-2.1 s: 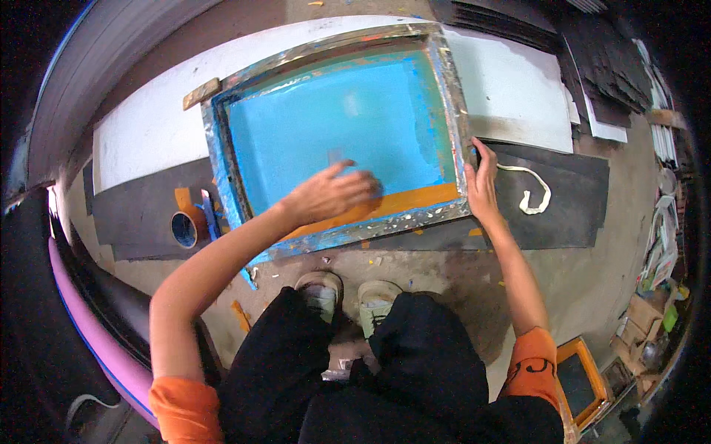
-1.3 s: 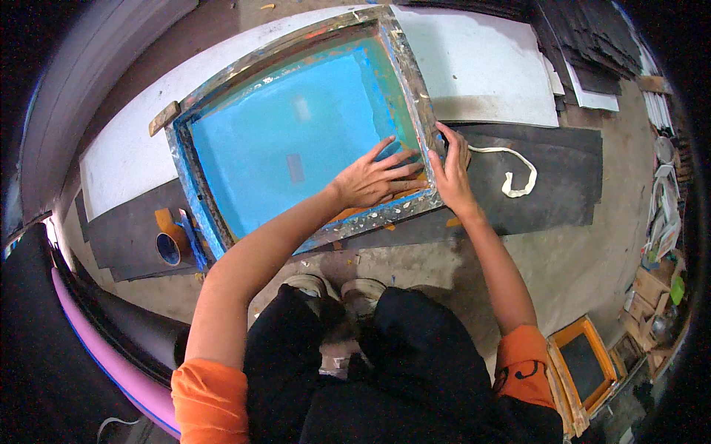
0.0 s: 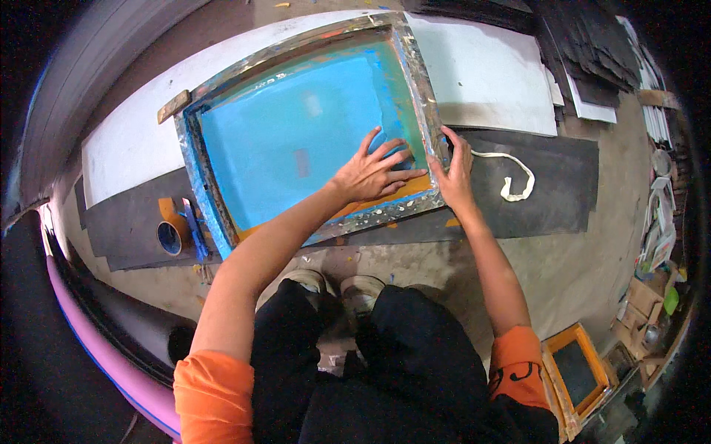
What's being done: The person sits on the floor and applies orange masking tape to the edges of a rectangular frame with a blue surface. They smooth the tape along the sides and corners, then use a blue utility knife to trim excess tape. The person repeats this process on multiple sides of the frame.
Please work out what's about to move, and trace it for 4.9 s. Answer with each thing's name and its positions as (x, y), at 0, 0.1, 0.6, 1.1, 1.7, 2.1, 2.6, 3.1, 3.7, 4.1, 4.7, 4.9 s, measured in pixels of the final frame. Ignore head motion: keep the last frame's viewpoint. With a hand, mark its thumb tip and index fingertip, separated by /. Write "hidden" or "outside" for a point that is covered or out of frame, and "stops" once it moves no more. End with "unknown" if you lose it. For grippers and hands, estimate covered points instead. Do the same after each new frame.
wooden screen-printing frame with blue mesh: (308, 135) (308, 134) (317, 136) (319, 125) (304, 128) stops
left hand: (403, 185)/(425, 171) (362, 184)/(383, 163) (225, 207)/(200, 195) (206, 177)/(199, 168) (203, 177)/(200, 168) (202, 178)/(201, 169) (202, 179)/(200, 170) (201, 177)/(202, 169) (200, 179)/(202, 170) (200, 179)/(201, 171) (231, 204)/(220, 183) (255, 229)/(249, 201)
right hand: (431, 157)/(447, 130) (428, 157)/(446, 128) (434, 181)/(422, 159) (403, 193)/(370, 196) (288, 196)/(263, 199) (280, 195)/(260, 195) (274, 200)/(257, 200) (243, 197)/(232, 196) (241, 211)/(249, 208) (223, 216)/(229, 211) (309, 207)/(317, 204) (266, 214)/(276, 208)

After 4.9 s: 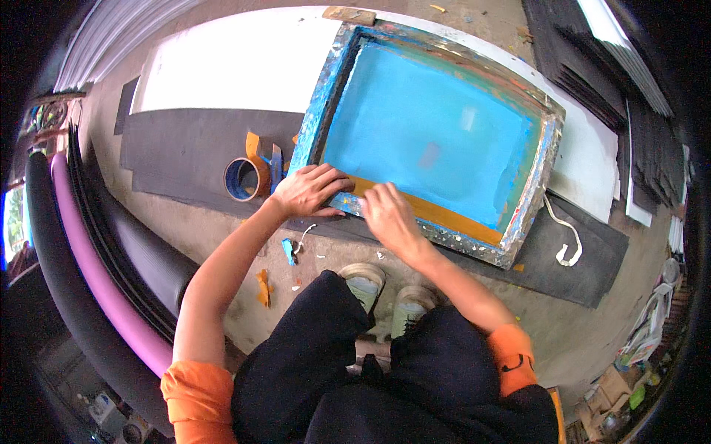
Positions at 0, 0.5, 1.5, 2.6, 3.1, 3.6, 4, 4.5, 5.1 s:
left hand: (342, 213)/(347, 184) (362, 225)/(372, 184) (383, 227)/(400, 195) (411, 238)/(431, 203) (470, 270)/(490, 232) (477, 236)/(488, 216) (491, 226)/(494, 213) (430, 249)/(451, 215) (432, 248)/(440, 215)
right hand: (363, 204)/(373, 201) (404, 222)/(417, 201) (409, 233)/(421, 207) (481, 246)/(489, 228) (512, 216)/(519, 194) (511, 215)/(518, 194) (513, 216)/(517, 195) (501, 223)/(502, 207) (452, 235)/(454, 230)

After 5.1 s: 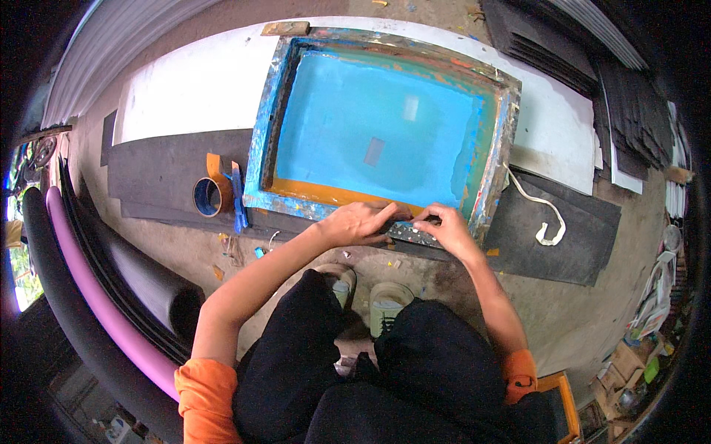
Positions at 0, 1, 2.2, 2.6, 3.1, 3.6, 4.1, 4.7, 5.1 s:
blue utility knife: (239, 199) (239, 199) (239, 199) (239, 199) (246, 198) (454, 157) (453, 220) stops
left hand: (393, 242)/(397, 208) (326, 226)/(343, 195) (394, 224)/(408, 195) (266, 209)/(256, 200) (255, 217)/(242, 207) (367, 215)/(364, 185) (397, 228)/(405, 206) stops
right hand: (415, 227)/(418, 222) (443, 252)/(446, 221) (434, 222)/(438, 181) (349, 170)/(340, 147) (263, 195)/(264, 173) (451, 175)/(452, 169) (461, 231)/(470, 222) (471, 228)/(467, 215) (472, 230)/(467, 217)

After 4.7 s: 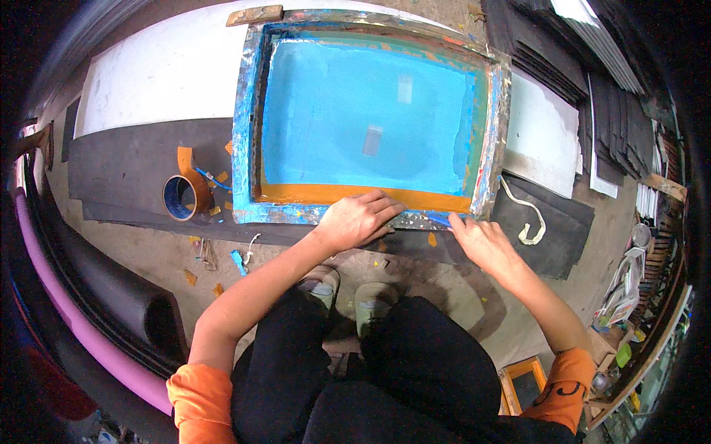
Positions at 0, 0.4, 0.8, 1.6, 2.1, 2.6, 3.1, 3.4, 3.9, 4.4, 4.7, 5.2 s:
blue utility knife: (442, 220) (441, 219) (440, 220) (447, 223) (440, 221) (438, 222) (440, 223) (479, 199) (474, 201) (470, 201) stops
left hand: (390, 227)/(400, 207) (390, 228)/(398, 207) (389, 229)/(398, 207) (389, 229)/(398, 207) (389, 230)/(400, 206) (389, 229)/(399, 206) (394, 229)/(399, 207) (417, 207)/(414, 202) (420, 208)/(422, 206) (421, 201)/(420, 199) (420, 212)/(420, 206) (417, 206)/(415, 203)
right hand: (462, 231)/(459, 217) (464, 233)/(458, 220) (463, 231)/(457, 219) (455, 235)/(465, 225) (461, 234)/(460, 222) (457, 238)/(457, 224) (442, 235)/(443, 238) (471, 205)/(474, 206) (466, 206)/(470, 209) (462, 205)/(468, 209) (464, 208)/(468, 208) (461, 212)/(466, 210)

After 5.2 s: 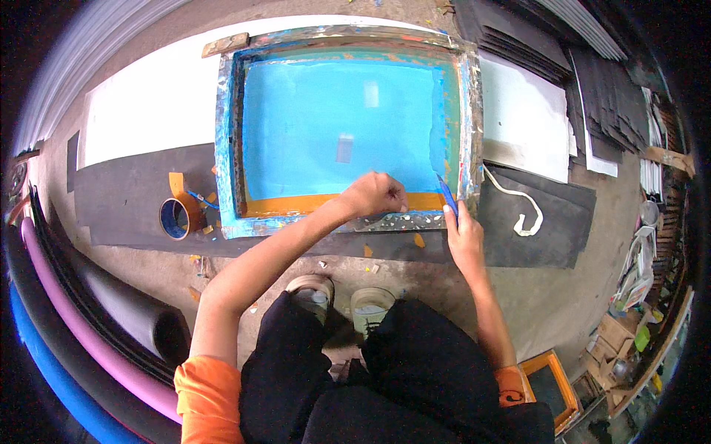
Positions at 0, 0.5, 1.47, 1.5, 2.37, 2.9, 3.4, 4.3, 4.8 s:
blue utility knife: (449, 196) (470, 204) (450, 208) (448, 210) (429, 213) (463, 206) (433, 247) (438, 234) (438, 234)
left hand: (400, 207)/(400, 205) (404, 204)/(401, 202) (400, 211)/(400, 207) (400, 210)/(400, 207) (403, 205)/(400, 203) (384, 188)/(379, 187) (345, 242)/(347, 219) (254, 234)/(240, 216) (198, 234)/(182, 219)
right hand: (447, 208)/(453, 206) (467, 215)/(471, 207) (460, 219)/(461, 211) (460, 219)/(461, 211) (439, 220)/(448, 212) (467, 218)/(474, 209) (439, 258)/(445, 241) (365, 209)/(351, 180) (201, 165)/(183, 155)

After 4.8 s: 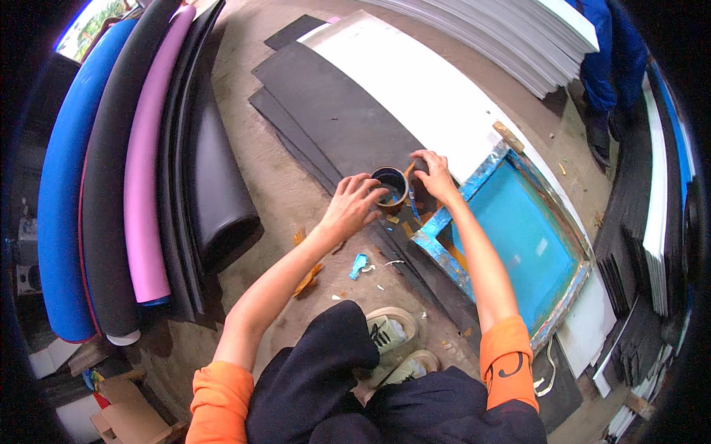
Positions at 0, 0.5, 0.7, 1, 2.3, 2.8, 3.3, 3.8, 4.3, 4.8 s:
roll of orange tape: (389, 189) (420, 221) (420, 232) (428, 233) (409, 215) (395, 214) (398, 214) (403, 216) (408, 222) (410, 223)
blue utility knife: (497, 353) (497, 353) (497, 353) (497, 353) (497, 353) (497, 353) (494, 348) (441, 303) (415, 263) (417, 262)
left hand: (378, 211)/(383, 190) (418, 229)/(408, 216) (431, 234)/(411, 217) (447, 238)/(419, 221) (428, 209)/(407, 205) (420, 207)/(404, 195) (420, 231)/(407, 204) (426, 227)/(418, 208) (427, 230)/(421, 214) (430, 231)/(422, 214)
right hand: (416, 173)/(415, 153) (488, 217)/(490, 215) (556, 299)/(556, 297) (554, 339)/(557, 340) (517, 339)/(531, 346) (519, 341)/(531, 349) (490, 353)/(505, 348) (444, 283)/(441, 286) (422, 241)/(417, 255) (424, 241)/(418, 254)

